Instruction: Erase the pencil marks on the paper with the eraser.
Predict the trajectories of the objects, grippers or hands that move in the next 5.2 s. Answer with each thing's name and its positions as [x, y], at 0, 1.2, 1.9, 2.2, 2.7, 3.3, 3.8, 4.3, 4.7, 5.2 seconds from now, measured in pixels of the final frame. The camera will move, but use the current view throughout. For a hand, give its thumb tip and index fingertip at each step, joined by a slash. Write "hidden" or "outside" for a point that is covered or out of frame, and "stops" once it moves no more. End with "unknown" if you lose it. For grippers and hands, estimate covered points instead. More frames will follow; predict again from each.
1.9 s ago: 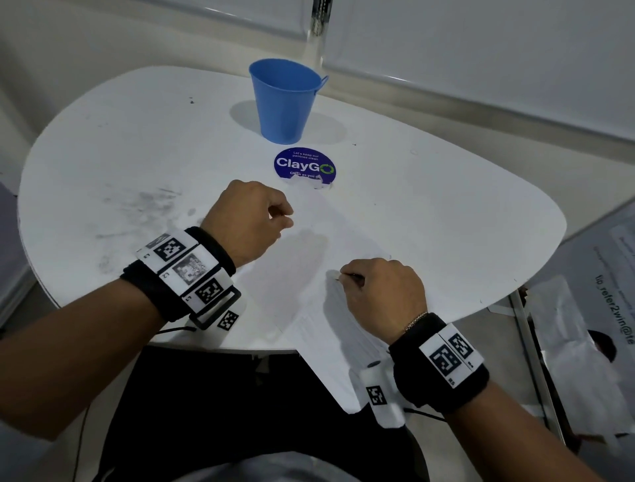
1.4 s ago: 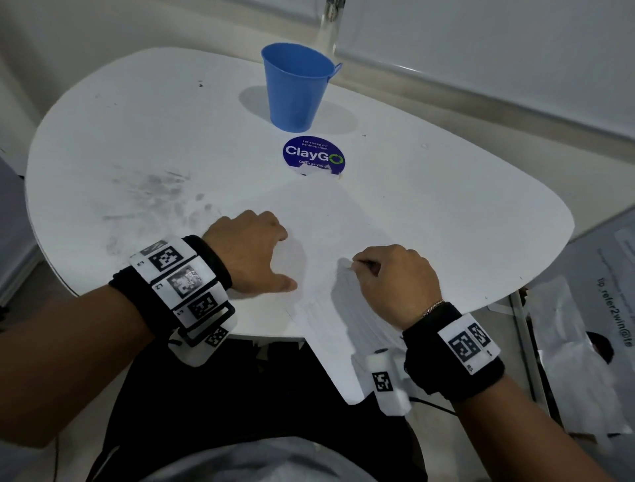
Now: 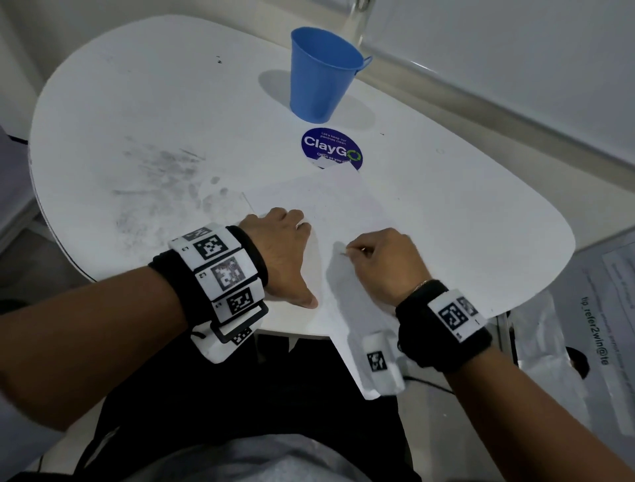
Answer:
small white eraser: [344, 250] [342, 258] [344, 259] [335, 261] [346, 261] [345, 251] [340, 252] [341, 255] [336, 252] [344, 247]
white paper sheet with pencil marks: [346, 267] [346, 267] [354, 254] [356, 251] [356, 252] [360, 245] [357, 245] stops
left hand: [319, 300]/[303, 230] [319, 299]/[303, 229] [315, 270]/[314, 212] [315, 263]/[311, 230] [327, 287]/[310, 231] [341, 291]/[307, 233] [340, 289]/[308, 220] [335, 294]/[302, 222] stops
right hand: [350, 249]/[342, 257] [351, 256]/[342, 264] [353, 256]/[347, 256] [345, 259]/[339, 261] [356, 260]/[349, 260] [353, 249]/[346, 254] [350, 248]/[340, 255] [348, 252]/[340, 256] [343, 250]/[336, 260] [352, 244]/[342, 250]

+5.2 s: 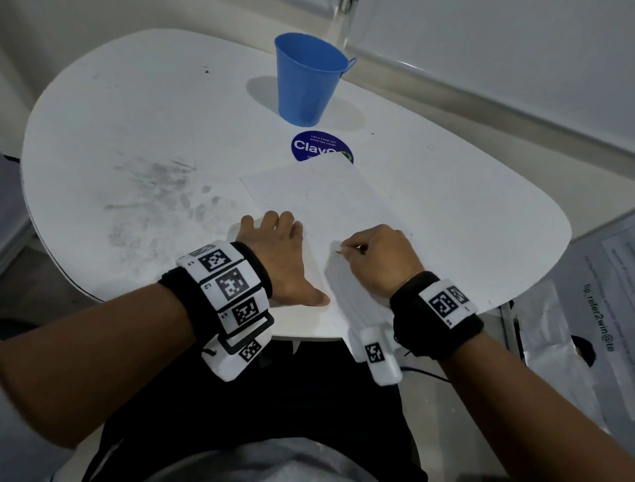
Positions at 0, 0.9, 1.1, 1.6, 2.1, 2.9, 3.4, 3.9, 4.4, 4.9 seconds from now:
small white eraser: [337, 248] [339, 253] [313, 274] [323, 260] [335, 246] [317, 274] [326, 268] [347, 255] [337, 258] [324, 280]
white paper sheet with pencil marks: [345, 246] [345, 246] [345, 246] [345, 246] [345, 246] [345, 246] [345, 246] [345, 246] [327, 258] [326, 274]
left hand: [330, 295]/[295, 227] [330, 295]/[295, 223] [331, 300]/[294, 228] [331, 300]/[294, 229] [330, 297]/[295, 224] [330, 299]/[295, 230] [327, 297]/[295, 228] [332, 298]/[295, 229] [331, 307]/[326, 235] [328, 300]/[324, 247]
right hand: [345, 245]/[336, 252] [347, 250]/[339, 256] [321, 273]/[316, 284] [330, 257]/[326, 270] [341, 243]/[334, 250] [324, 271]/[322, 283] [332, 266]/[328, 277] [352, 255]/[345, 262] [347, 256]/[338, 265] [332, 278]/[333, 295]

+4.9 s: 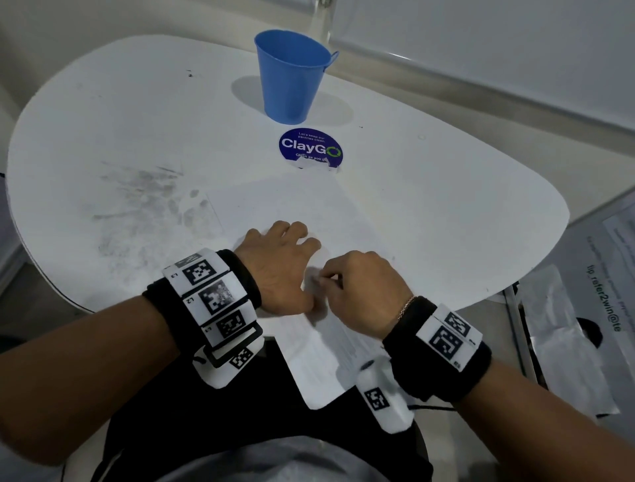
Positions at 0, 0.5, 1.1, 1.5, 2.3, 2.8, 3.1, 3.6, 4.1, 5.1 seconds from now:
small white eraser: [316, 278] [344, 250] [342, 252] [329, 267] [342, 263] [337, 270] [354, 259] [334, 273] [348, 266] [345, 266]
left hand: [322, 298]/[315, 245] [322, 298]/[318, 240] [324, 296]/[317, 240] [326, 302]/[317, 244] [333, 312]/[319, 244] stops
right hand: [324, 276]/[326, 292] [353, 247]/[346, 256] [347, 250]/[342, 259] [334, 265]/[328, 265] [351, 262]/[341, 268] [340, 269]/[333, 276] [359, 258]/[351, 262] [341, 273]/[334, 278] [352, 265]/[347, 273] [350, 266]/[342, 272]

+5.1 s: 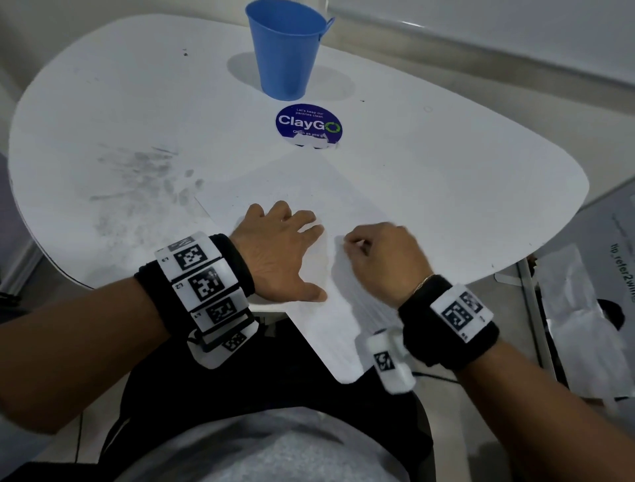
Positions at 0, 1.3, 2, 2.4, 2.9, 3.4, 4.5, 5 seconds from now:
small white eraser: [341, 241] [347, 245] [325, 269] [326, 268] [353, 235] [323, 252] [341, 238] [345, 236]
white paper sheet with pencil marks: [319, 253] [319, 253] [319, 253] [319, 253] [319, 253] [319, 253] [288, 260] [296, 263]
right hand: [346, 241]/[339, 248] [350, 243]/[344, 250] [329, 264]/[325, 276] [336, 264]/[331, 275] [357, 232]/[350, 241] [329, 248]/[320, 254] [348, 234]/[342, 240] [351, 232]/[347, 238]

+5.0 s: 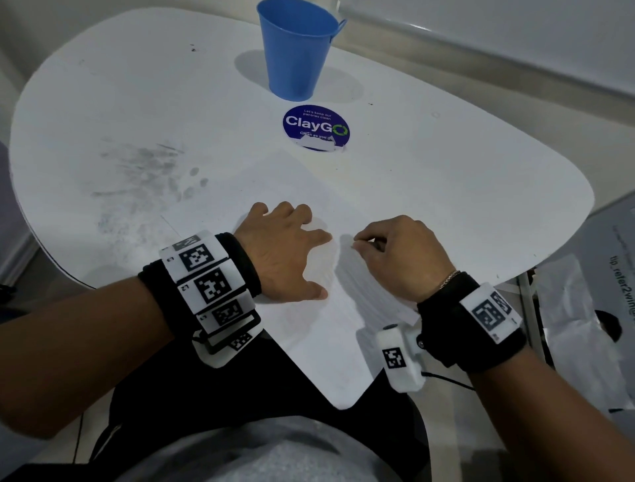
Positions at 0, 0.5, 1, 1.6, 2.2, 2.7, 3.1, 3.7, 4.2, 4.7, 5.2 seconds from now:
small white eraser: [351, 242] [338, 248] [371, 233] [364, 233] [364, 233] [360, 230] [354, 241] [347, 246] [352, 240] [372, 233] [353, 245]
left hand: [333, 285]/[331, 230] [332, 295]/[337, 233] [331, 294]/[336, 233] [330, 298]/[340, 229] [326, 301]/[345, 224] stops
right hand: [358, 239]/[353, 244] [345, 248]/[338, 253] [380, 230]/[370, 234] [373, 231]/[367, 238] [369, 231]/[361, 232] [367, 231]/[360, 235] [364, 238]/[355, 242] [358, 241]/[348, 247] [361, 236]/[352, 243] [378, 231]/[369, 239] [363, 243]/[354, 249]

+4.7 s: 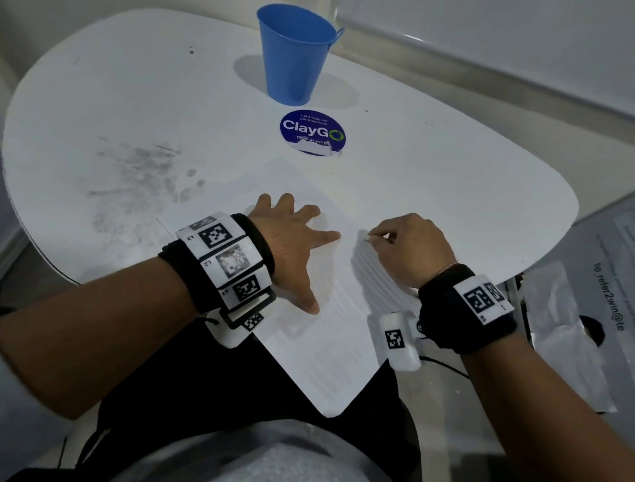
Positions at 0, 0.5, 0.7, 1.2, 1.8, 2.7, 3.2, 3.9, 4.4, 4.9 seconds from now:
small white eraser: [366, 237] [348, 248] [340, 258] [363, 240] [362, 243] [336, 261] [332, 261] [332, 275] [370, 240] [369, 244]
white paper sheet with pencil marks: [296, 270] [296, 270] [296, 270] [296, 270] [296, 270] [296, 270] [296, 270] [296, 270] [324, 260] [329, 254]
left hand: [320, 303]/[341, 228] [320, 304]/[340, 228] [320, 304]/[340, 228] [320, 304]/[340, 228] [322, 300]/[342, 224] [324, 300]/[343, 226] [322, 300]/[340, 225] [332, 303]/[347, 228] [342, 287]/[349, 229] [338, 286]/[343, 222]
right hand: [372, 235]/[364, 242] [357, 246]/[348, 252] [350, 257]/[341, 263] [371, 238]/[362, 243] [371, 240]/[361, 244] [345, 255]/[335, 262] [338, 259]/[331, 266] [343, 270]/[333, 276] [376, 240]/[368, 247] [375, 242]/[367, 247]

